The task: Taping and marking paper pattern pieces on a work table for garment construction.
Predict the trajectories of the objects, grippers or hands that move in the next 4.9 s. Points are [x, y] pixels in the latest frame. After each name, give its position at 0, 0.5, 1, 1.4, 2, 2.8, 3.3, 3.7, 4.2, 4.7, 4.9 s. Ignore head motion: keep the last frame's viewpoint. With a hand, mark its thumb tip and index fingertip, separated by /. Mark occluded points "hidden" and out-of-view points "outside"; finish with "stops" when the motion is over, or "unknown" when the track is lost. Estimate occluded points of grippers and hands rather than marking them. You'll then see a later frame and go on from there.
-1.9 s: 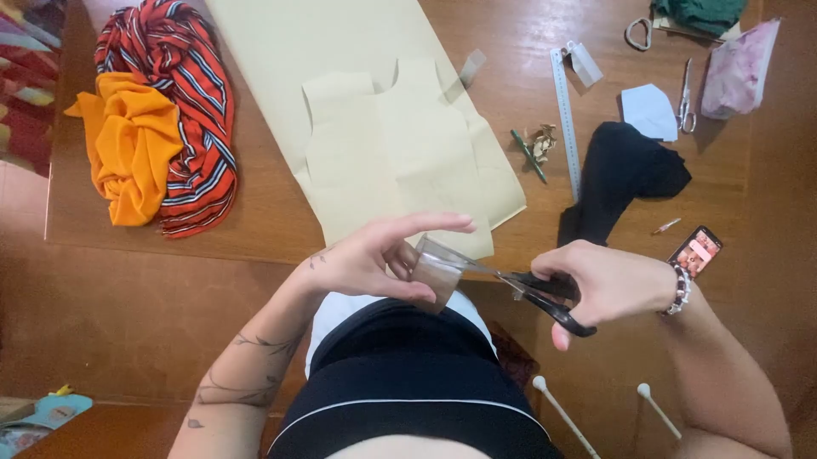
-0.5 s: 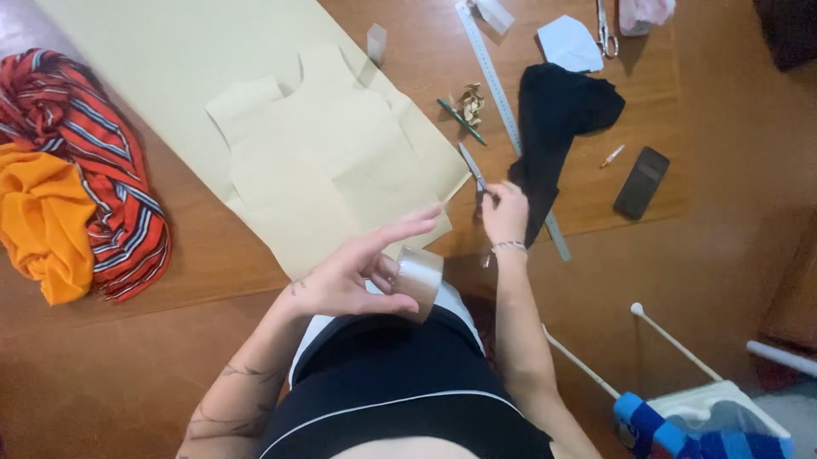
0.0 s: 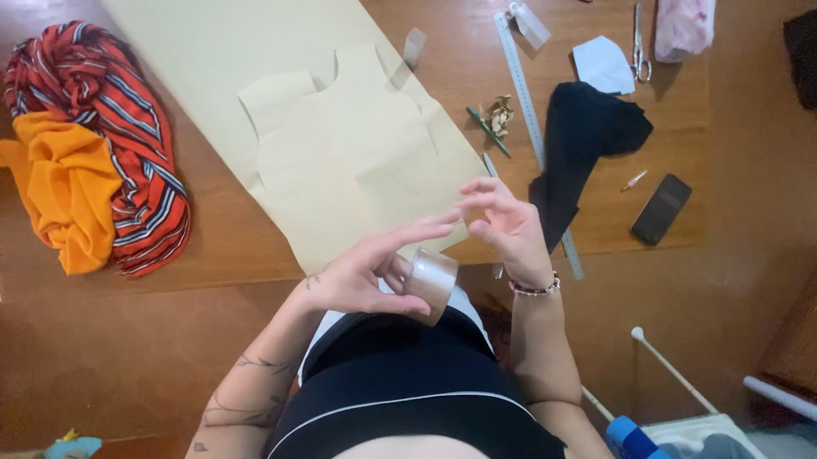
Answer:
roll of clear tape: [428, 286] [260, 236] [208, 224] [213, 223] [220, 223] stops
strip of clear tape: [460, 222] hidden hidden hidden [309, 91] [299, 91] [301, 82] [308, 92] [307, 86] stops
left hand: [427, 309]/[450, 225] [282, 222]/[270, 205] [241, 217]/[234, 203] [319, 136]/[307, 89] [304, 121]/[306, 91] [289, 75]/[290, 84] [286, 71]/[285, 78] [296, 81]/[295, 83] stops
right hand: [465, 221]/[458, 205] [413, 171]/[413, 173] [340, 122]/[338, 120] [347, 119]/[344, 117] [330, 107]/[323, 101] [313, 108]/[313, 105] [309, 99]/[315, 100] [314, 105]/[320, 106] [315, 96]/[318, 104] stops

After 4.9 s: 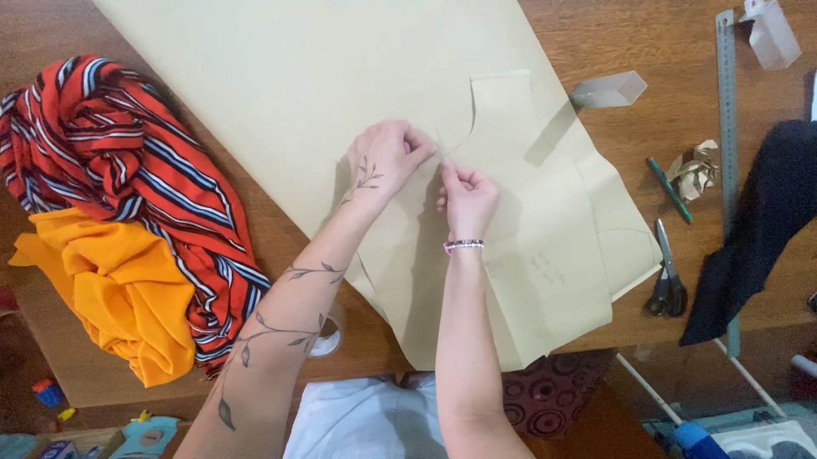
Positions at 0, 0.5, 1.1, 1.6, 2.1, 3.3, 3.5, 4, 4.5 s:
left hand: [433, 153]/[423, 157] [429, 154]/[418, 161] [421, 164]/[425, 158] [419, 225]/[442, 172] [422, 247]/[432, 182] [426, 235]/[426, 163] [430, 232]/[429, 162] [431, 229]/[446, 195] [425, 333]/[407, 293]
right hand: [446, 165]/[446, 175] [444, 165]/[446, 180] [454, 165]/[459, 182] [457, 170]/[458, 183] [425, 166]/[450, 148] [426, 159]/[462, 163] [435, 174]/[458, 168] [541, 263]/[561, 261] [604, 331]/[626, 329]

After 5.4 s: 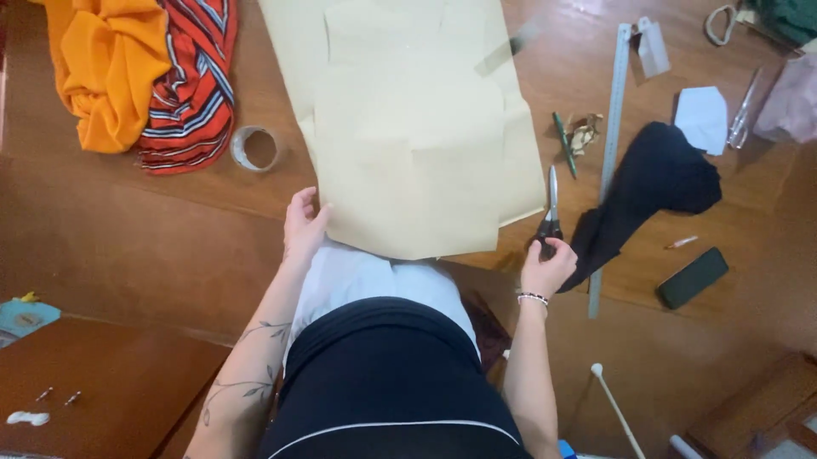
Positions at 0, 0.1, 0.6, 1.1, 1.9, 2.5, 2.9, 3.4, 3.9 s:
paper bodice pattern: [408, 134] [410, 133] [414, 141] [395, 134] [371, 49] stops
green pencil: [564, 144] [564, 144] [564, 145] [571, 165] [408, 55] [391, 69] [392, 73] [400, 67] [400, 68]
left hand: [329, 207]/[313, 190] [335, 209]/[311, 189] [354, 208]/[348, 200] [319, 181]/[302, 156] [348, 72]/[328, 29] [374, 108]/[346, 70] stops
right hand: [535, 242]/[547, 242] [539, 237]/[547, 237] [578, 176]/[587, 169] [551, 182]/[557, 176] [363, 61]/[367, 58] [340, 59]/[343, 56] [343, 59]/[345, 57] [352, 57]/[352, 53] [353, 54]/[352, 51]

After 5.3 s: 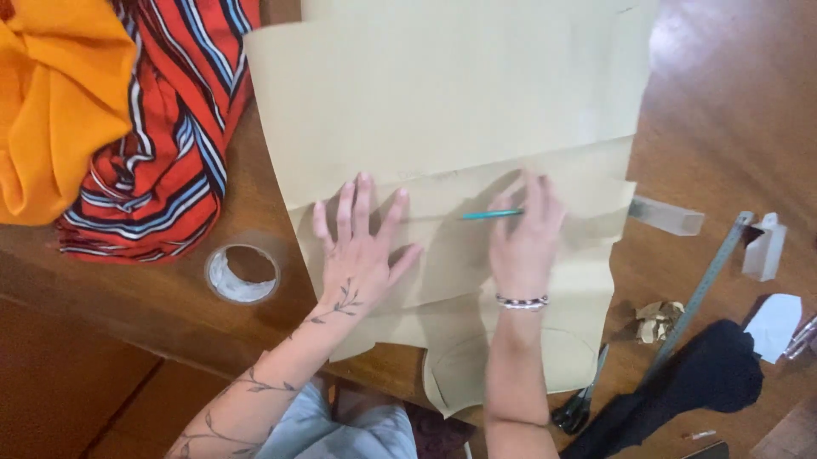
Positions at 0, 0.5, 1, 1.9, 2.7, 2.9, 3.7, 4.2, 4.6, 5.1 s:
paper bodice pattern: [447, 172] [485, 171] [484, 178] stops
green pencil: [493, 214] [501, 168] [448, 188] [439, 187] [443, 190] [449, 187] [454, 188] [473, 187] stops
left hand: [419, 247]/[403, 193] [470, 362]/[477, 295] [404, 235]/[396, 198] [404, 232]/[396, 197] [403, 232]/[397, 195] [404, 233]/[397, 196] [403, 231]/[402, 192] stops
right hand: [505, 200]/[526, 171] [500, 135]/[512, 94] [389, 170]/[394, 171] [387, 165]/[390, 166] [395, 165]/[395, 166] [399, 163]/[399, 163] [405, 167]/[409, 163] [422, 163]/[423, 164] stops

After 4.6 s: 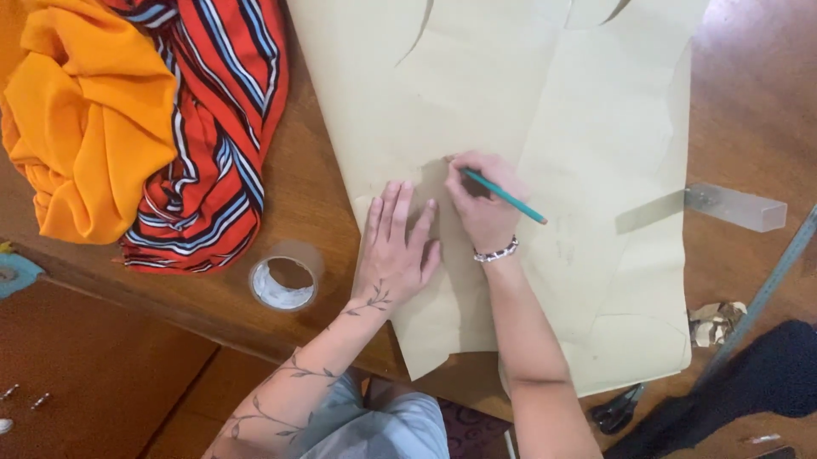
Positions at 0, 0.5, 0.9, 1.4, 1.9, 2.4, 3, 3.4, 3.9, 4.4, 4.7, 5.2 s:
green pencil: [502, 195] [506, 194] [510, 195] [514, 199] [517, 197] [521, 232] [481, 225] [464, 220] [466, 215] [466, 220] [476, 218] [475, 218]
left hand: [436, 240]/[434, 200] [436, 239]/[434, 201] [436, 239]/[433, 199] [436, 239]/[433, 198] [437, 239]/[435, 199] [437, 241]/[425, 208] [429, 239]/[414, 225] [429, 239]/[417, 218] [432, 240]/[416, 222] stops
right hand: [451, 167]/[453, 166] [454, 168]/[457, 168] [460, 168]/[461, 169] [465, 170]/[465, 171] [468, 165]/[470, 164] [454, 200]/[468, 209] [423, 202]/[427, 205] [412, 198]/[413, 199] [410, 196]/[416, 195] [420, 196]/[420, 198] [423, 195]/[425, 198] [429, 192]/[429, 195]

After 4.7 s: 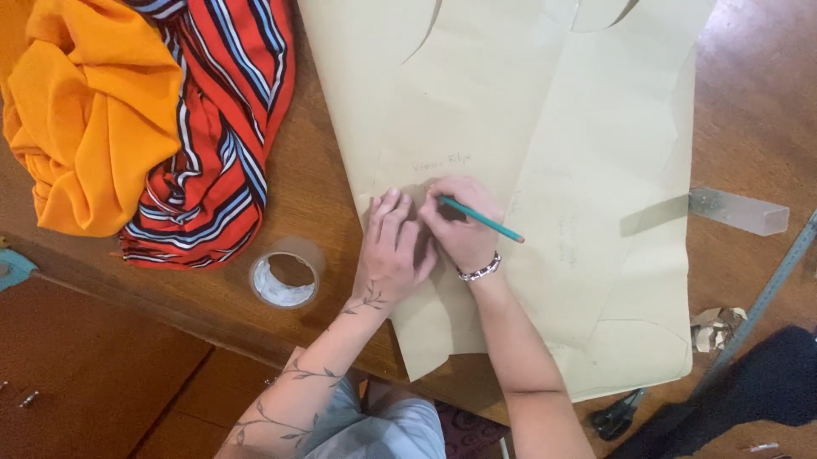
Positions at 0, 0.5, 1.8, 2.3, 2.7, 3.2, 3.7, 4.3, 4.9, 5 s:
green pencil: [480, 218] [478, 218] [499, 218] [502, 217] [507, 216] [505, 217] [499, 226] [461, 223] [535, 201] [537, 199]
left hand: [432, 239]/[418, 221] [433, 238]/[417, 224] [429, 239]/[422, 223] [430, 239]/[423, 221] [428, 240]/[422, 221] [429, 239]/[422, 221] [430, 240]/[422, 221] [413, 238]/[417, 216] stops
right hand: [427, 194]/[429, 197] [434, 191]/[434, 193] [448, 190]/[449, 192] [448, 187]/[451, 190] [453, 188]/[455, 188] [458, 187]/[460, 187] [443, 194]/[447, 193] [421, 200]/[420, 204] [479, 190]/[488, 199] [480, 188]/[488, 196]

